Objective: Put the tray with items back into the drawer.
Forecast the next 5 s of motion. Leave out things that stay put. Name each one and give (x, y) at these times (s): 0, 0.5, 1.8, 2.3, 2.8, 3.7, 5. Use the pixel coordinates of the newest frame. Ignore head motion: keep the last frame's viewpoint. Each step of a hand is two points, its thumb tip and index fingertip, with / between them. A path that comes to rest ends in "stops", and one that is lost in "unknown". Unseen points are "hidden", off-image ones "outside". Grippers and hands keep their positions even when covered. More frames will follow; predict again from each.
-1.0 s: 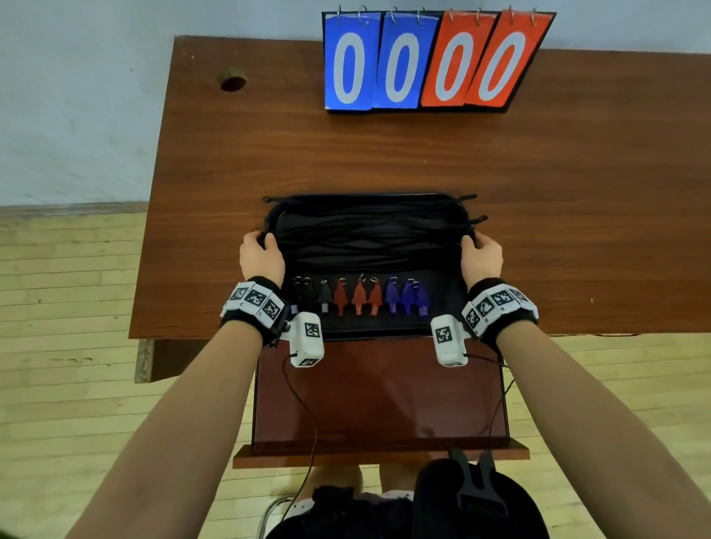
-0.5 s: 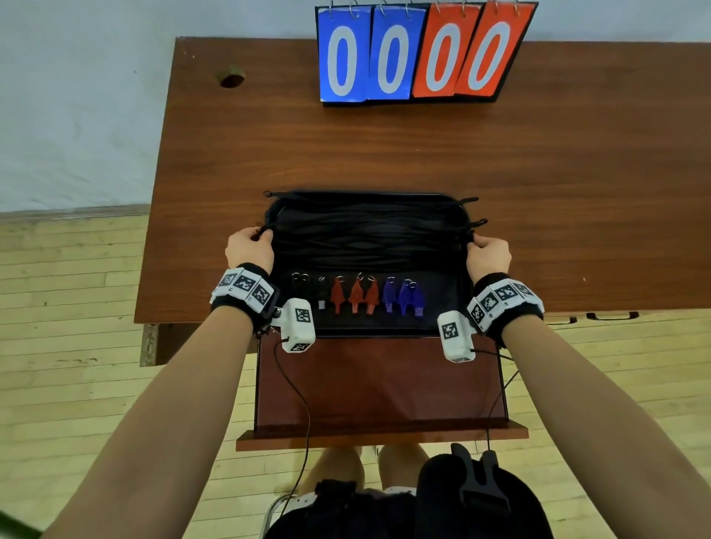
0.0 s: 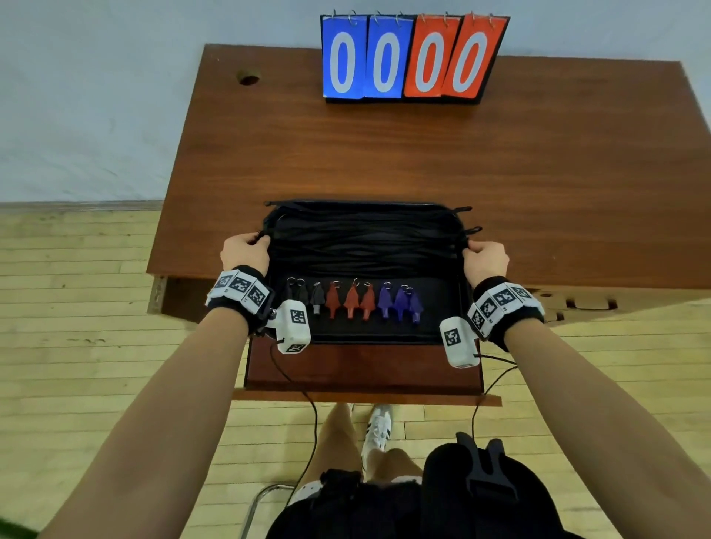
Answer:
black tray with whistles and cords: (366, 271) (369, 350) (362, 334) (363, 330) (361, 326) (363, 317) hidden
reddish-brown wooden drawer: (367, 367) (367, 367) (367, 367) (367, 367) (367, 367) (365, 348) (365, 296)
left hand: (264, 236)/(260, 236) (260, 315)/(254, 312) (280, 300)/(274, 301) (284, 296)/(280, 297) (288, 303)/(264, 286) (343, 389)/(357, 343) (335, 297)/(358, 271)
right hand: (469, 251)/(470, 244) (483, 322)/(483, 312) (451, 318)/(453, 311) (448, 309)/(449, 304) (442, 309)/(447, 309) (383, 396)/(385, 340) (399, 304)/(388, 267)

